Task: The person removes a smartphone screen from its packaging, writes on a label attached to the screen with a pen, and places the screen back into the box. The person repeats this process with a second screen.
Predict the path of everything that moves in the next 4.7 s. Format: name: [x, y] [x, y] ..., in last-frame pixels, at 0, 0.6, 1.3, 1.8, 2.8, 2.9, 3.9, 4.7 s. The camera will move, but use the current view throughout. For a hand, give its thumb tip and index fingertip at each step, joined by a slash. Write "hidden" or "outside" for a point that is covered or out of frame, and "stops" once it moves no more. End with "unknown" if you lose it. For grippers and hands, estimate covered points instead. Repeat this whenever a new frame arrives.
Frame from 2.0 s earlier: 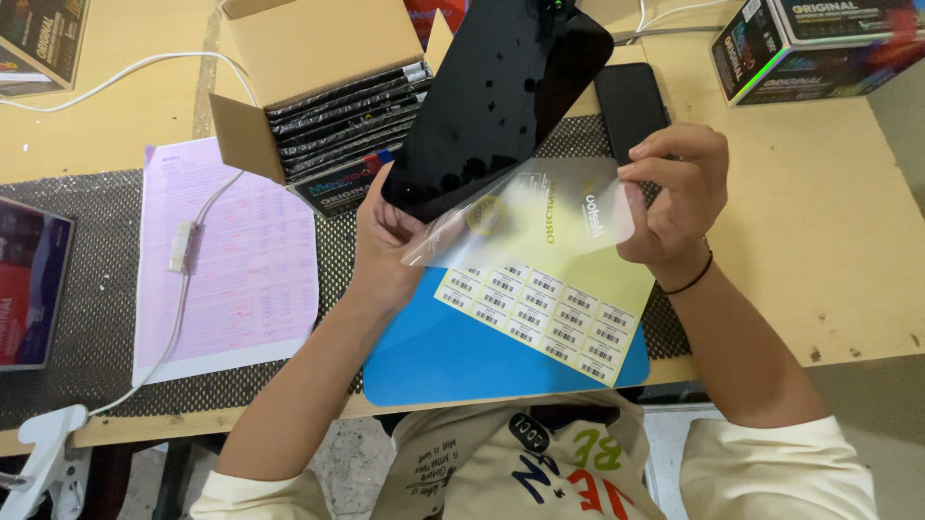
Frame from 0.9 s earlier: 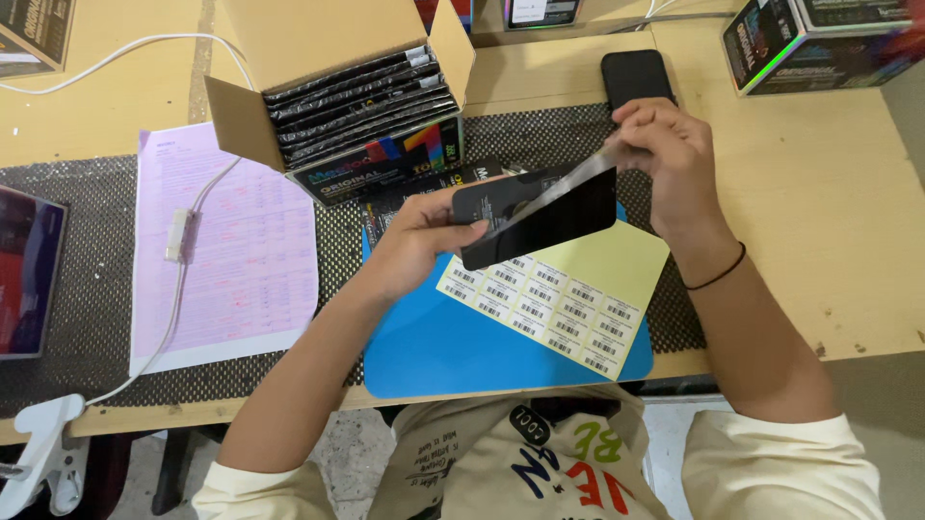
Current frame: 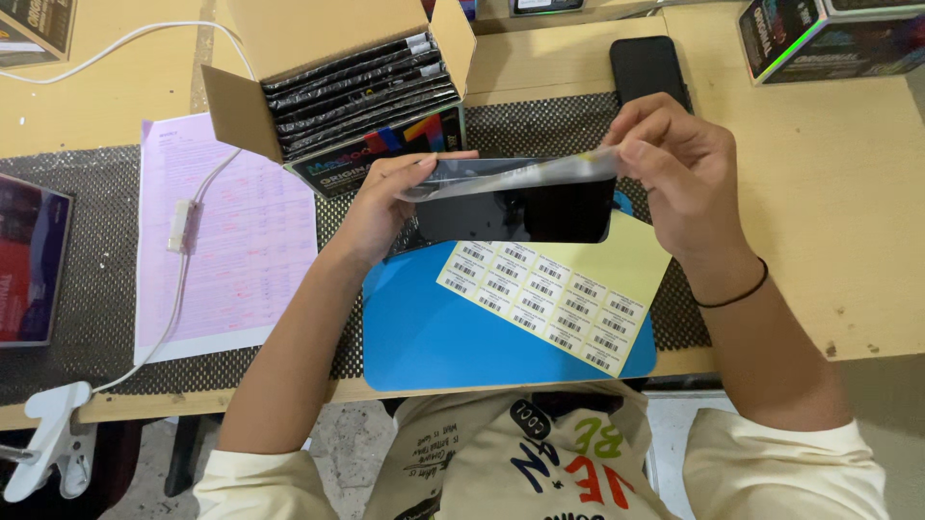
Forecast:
smartphone screen with orange flex cable: [513, 204] [516, 210] [522, 210] [521, 200] [502, 135] [496, 138] [523, 134] [548, 197]
clear printed protective film: [513, 176] [515, 187] [526, 193] [535, 172] [505, 133] [499, 136] [526, 132] hidden
left hand: [435, 159]/[474, 156] [428, 171]/[471, 161] [440, 186]/[480, 169] [447, 177]/[487, 161] [418, 157]/[453, 134] [421, 157]/[455, 127] [446, 174]/[472, 137] [490, 217]/[525, 229]
right hand: [623, 145]/[623, 167] [640, 151]/[636, 165] [648, 139]/[640, 153] [653, 128]/[643, 142] [644, 97]/[643, 114] [605, 124]/[599, 133] [589, 141]/[600, 60] [577, 174]/[617, 159]

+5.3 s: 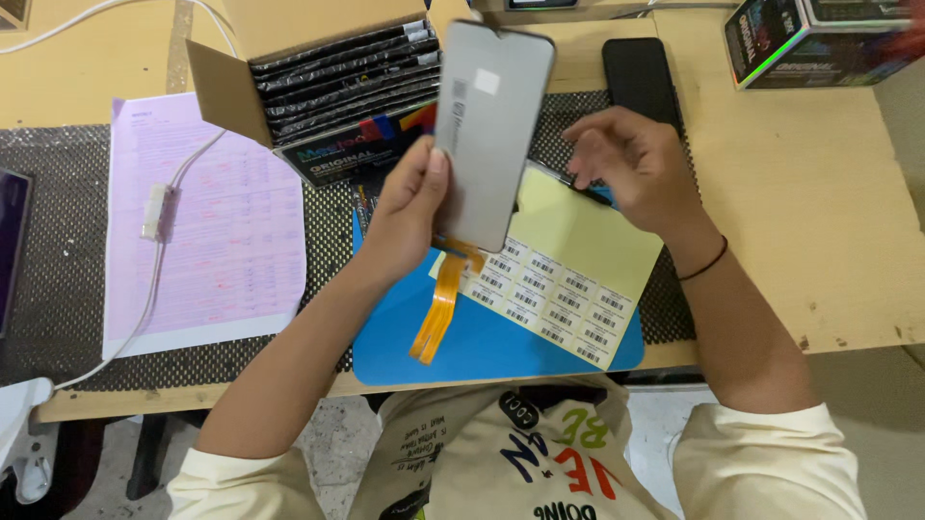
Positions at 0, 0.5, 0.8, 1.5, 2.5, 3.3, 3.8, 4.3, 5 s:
smartphone screen with orange flex cable: [488, 137] [443, 111] [444, 115] [441, 116] [448, 117] [455, 115] [457, 117] [457, 116] [452, 112]
left hand: [437, 152]/[468, 160] [390, 141]/[422, 155] [386, 139]/[422, 155] [386, 139]/[422, 154] [386, 142]/[423, 154] [393, 148]/[427, 154] [394, 149]/[427, 156] [394, 150]/[424, 157] [387, 146]/[420, 157]
right hand: [584, 135]/[565, 145] [502, 205]/[496, 194] [512, 170]/[510, 159] [509, 174]/[516, 158] [507, 172]/[504, 159] [507, 166]/[508, 155] stops

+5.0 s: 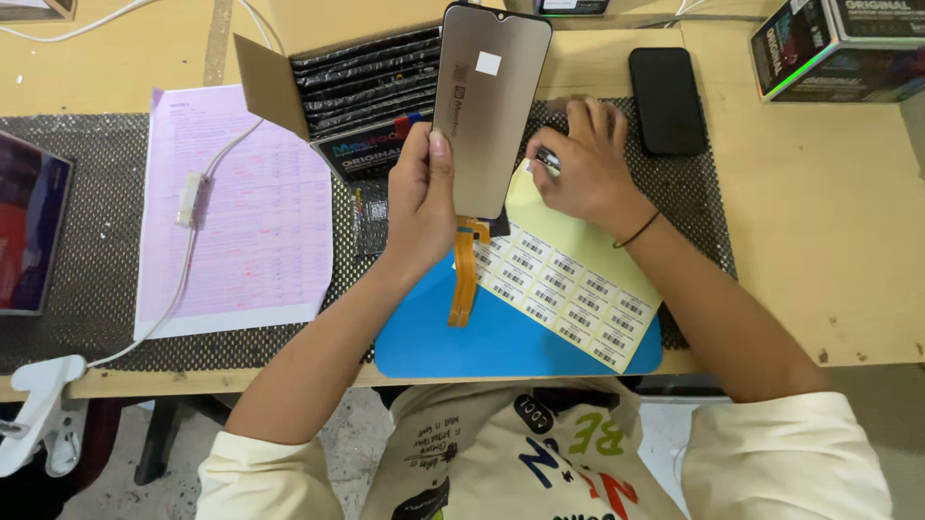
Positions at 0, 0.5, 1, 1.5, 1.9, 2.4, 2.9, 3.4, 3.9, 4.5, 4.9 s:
smartphone screen with orange flex cable: [488, 111] [487, 110] [497, 116] [530, 150] [542, 173] [550, 176] [508, 202] [500, 184] [496, 184] [521, 194] [517, 196]
small white barcode sticker: [541, 166] [541, 169] [571, 180] [595, 164] [562, 181] [548, 174] [516, 198] [501, 184] [500, 182] [526, 196] [524, 199]
black and clear pen: hidden hidden hidden [601, 184] hidden hidden hidden [585, 172] [714, 154] [652, 237] [641, 240]
left hand: [424, 142]/[454, 154] [439, 138]/[448, 172] [447, 145]/[454, 174] [475, 165]/[495, 183] [495, 184]/[517, 199] [510, 202]/[529, 198] [511, 176]/[509, 178] [458, 158]/[486, 137] [498, 172]/[488, 134] [515, 217]/[500, 161] [514, 221]/[502, 167]
right hand: [535, 166]/[540, 157] [541, 168]/[528, 147] [560, 184]/[567, 166] [601, 166]/[606, 141] [575, 177]/[582, 125] [554, 174]/[591, 153] [536, 203]/[539, 150] [613, 192]/[609, 178] [651, 137]/[654, 129] [559, 189]/[588, 215] [559, 183]/[586, 216]

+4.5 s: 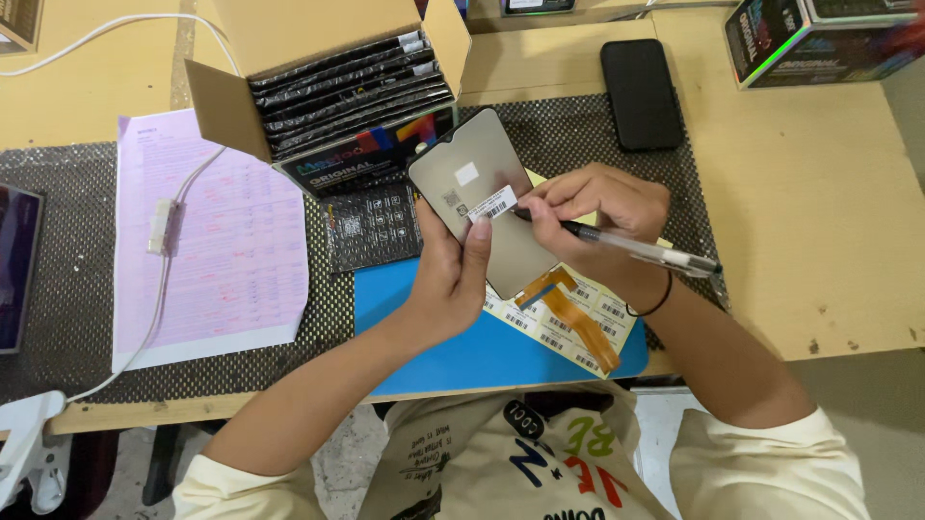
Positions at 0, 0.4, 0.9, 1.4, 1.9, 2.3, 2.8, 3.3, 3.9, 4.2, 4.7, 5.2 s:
smartphone screen with orange flex cable: [487, 204] [484, 206] [482, 204] [479, 203] [480, 204] [481, 203] [469, 196] [494, 218] [575, 114] [577, 76] [496, 173] hidden
small white barcode sticker: [493, 205] [491, 208] [489, 208] [486, 207] [487, 207] [487, 207] [474, 194] [499, 214] [589, 106] [596, 76] hidden hidden
black and clear pen: [619, 243] [609, 247] [606, 247] [602, 248] [608, 246] [603, 252] [617, 104] [555, 134] [571, 152] [578, 161] stops
black Meetoo screen sleeve: [379, 225] [379, 225] [379, 225] [379, 225] [379, 225] [379, 225] [379, 225] [379, 225] [435, 204] [440, 193] [418, 181] [303, 117]
left hand: [483, 227]/[463, 171] [483, 231]/[466, 177] [481, 230]/[466, 181] [475, 229]/[464, 181] [476, 228]/[466, 182] [476, 228]/[460, 175] [459, 194]/[456, 159] [488, 205]/[495, 183] [476, 238]/[426, 158] [499, 216]/[440, 130] [493, 208]/[439, 115] [309, 119]/[295, 93]
right hand: [520, 199]/[553, 223] [520, 193]/[551, 224] [521, 189]/[553, 223] [525, 188]/[553, 223] [527, 186]/[555, 224] [521, 188]/[551, 222] [569, 123]/[605, 148] [539, 176]/[529, 108] [633, 92]/[641, 53] [644, 80]/[678, 47] [501, 194]/[505, 149] [472, 185]/[456, 156]

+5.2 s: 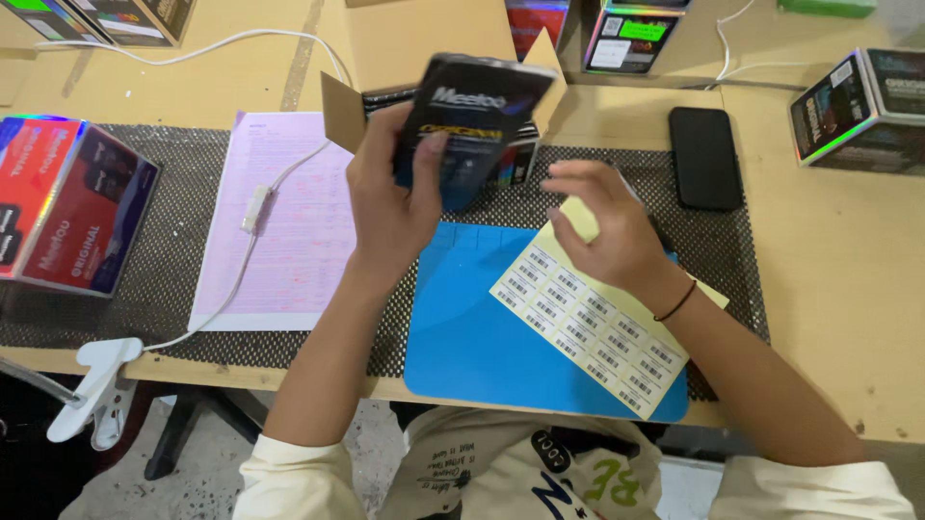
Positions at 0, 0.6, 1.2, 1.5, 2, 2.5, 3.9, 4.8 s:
black Meetoo screen sleeve: [462, 130] [410, 121] [571, 214] [590, 208] [564, 217] hidden hidden hidden
black Meetoo cardboard box of screens: [434, 123] [461, 138] [528, 230] [527, 230] [529, 220] [526, 225] [529, 228] [534, 218]
left hand: [438, 134]/[432, 112] [364, 147]/[359, 139] [510, 211]/[509, 179] [554, 199]/[554, 174] [579, 232]/[560, 212] [546, 290]/[519, 225] [541, 314]/[501, 240] [482, 202]/[465, 146]
right hand: [547, 213]/[539, 185] [480, 170]/[496, 159] [547, 268]/[568, 221] [530, 279]/[565, 232] [624, 238]/[625, 198] [556, 293]/[555, 228] [548, 294]/[559, 236] [604, 194]/[609, 154]

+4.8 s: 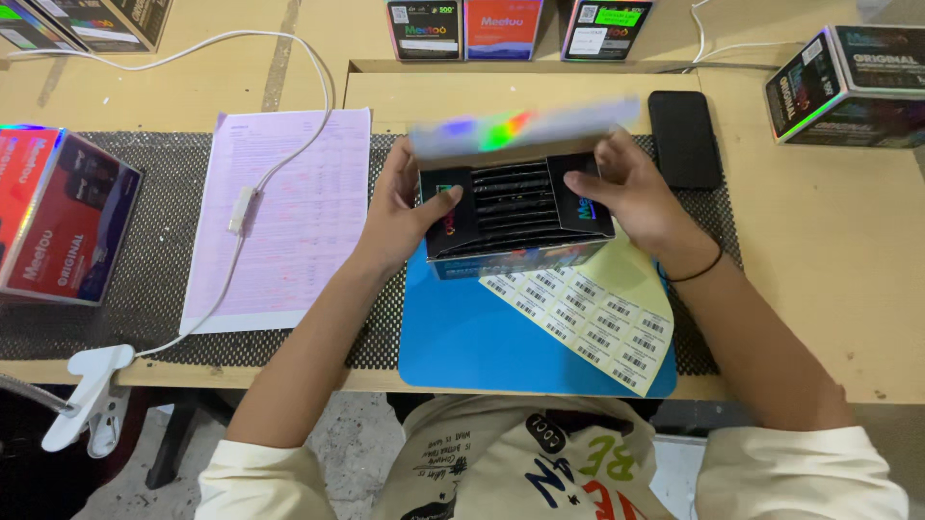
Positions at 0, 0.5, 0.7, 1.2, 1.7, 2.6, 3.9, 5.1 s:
left hand: [465, 194]/[446, 140] [479, 288]/[479, 231] [484, 250]/[491, 239] [499, 289]/[488, 261] [544, 289]/[528, 248] [529, 293]/[531, 258] [531, 302]/[531, 274] [475, 276]/[470, 188]
right hand: [585, 183]/[588, 143] [562, 240]/[570, 228] [564, 238]/[568, 228] [586, 223]/[601, 198] [592, 216]/[603, 195] [579, 219]/[592, 196] [571, 223]/[597, 204] [622, 246]/[619, 205]

